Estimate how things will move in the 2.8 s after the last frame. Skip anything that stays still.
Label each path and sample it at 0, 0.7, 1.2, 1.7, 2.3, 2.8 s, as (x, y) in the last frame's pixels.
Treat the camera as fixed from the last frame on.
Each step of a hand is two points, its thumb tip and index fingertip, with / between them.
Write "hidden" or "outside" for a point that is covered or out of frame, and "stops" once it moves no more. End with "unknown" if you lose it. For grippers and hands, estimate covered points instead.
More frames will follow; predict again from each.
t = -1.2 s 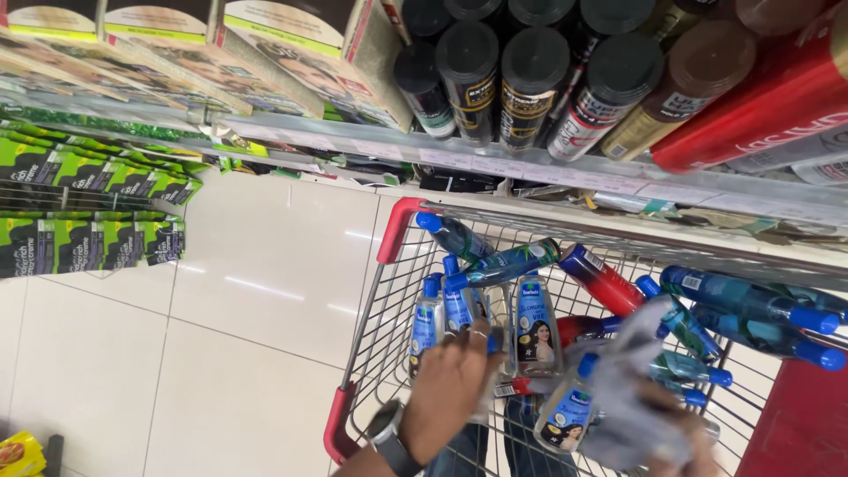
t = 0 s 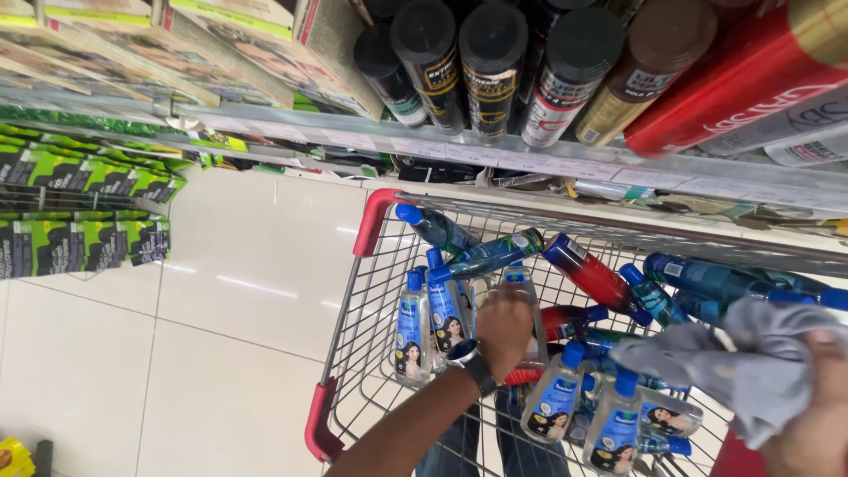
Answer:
grey cloth: hidden (692, 358) (560, 366) (539, 378) outside outside
clear hair oil bottle with blue cap and label: (522, 318) (522, 361) (527, 386) (534, 428) outside outside
left hand: (528, 312)/(530, 308) (542, 360)/(540, 328) (560, 438)/(561, 382) outside/(521, 411) outside/(476, 402) outside/(504, 402)

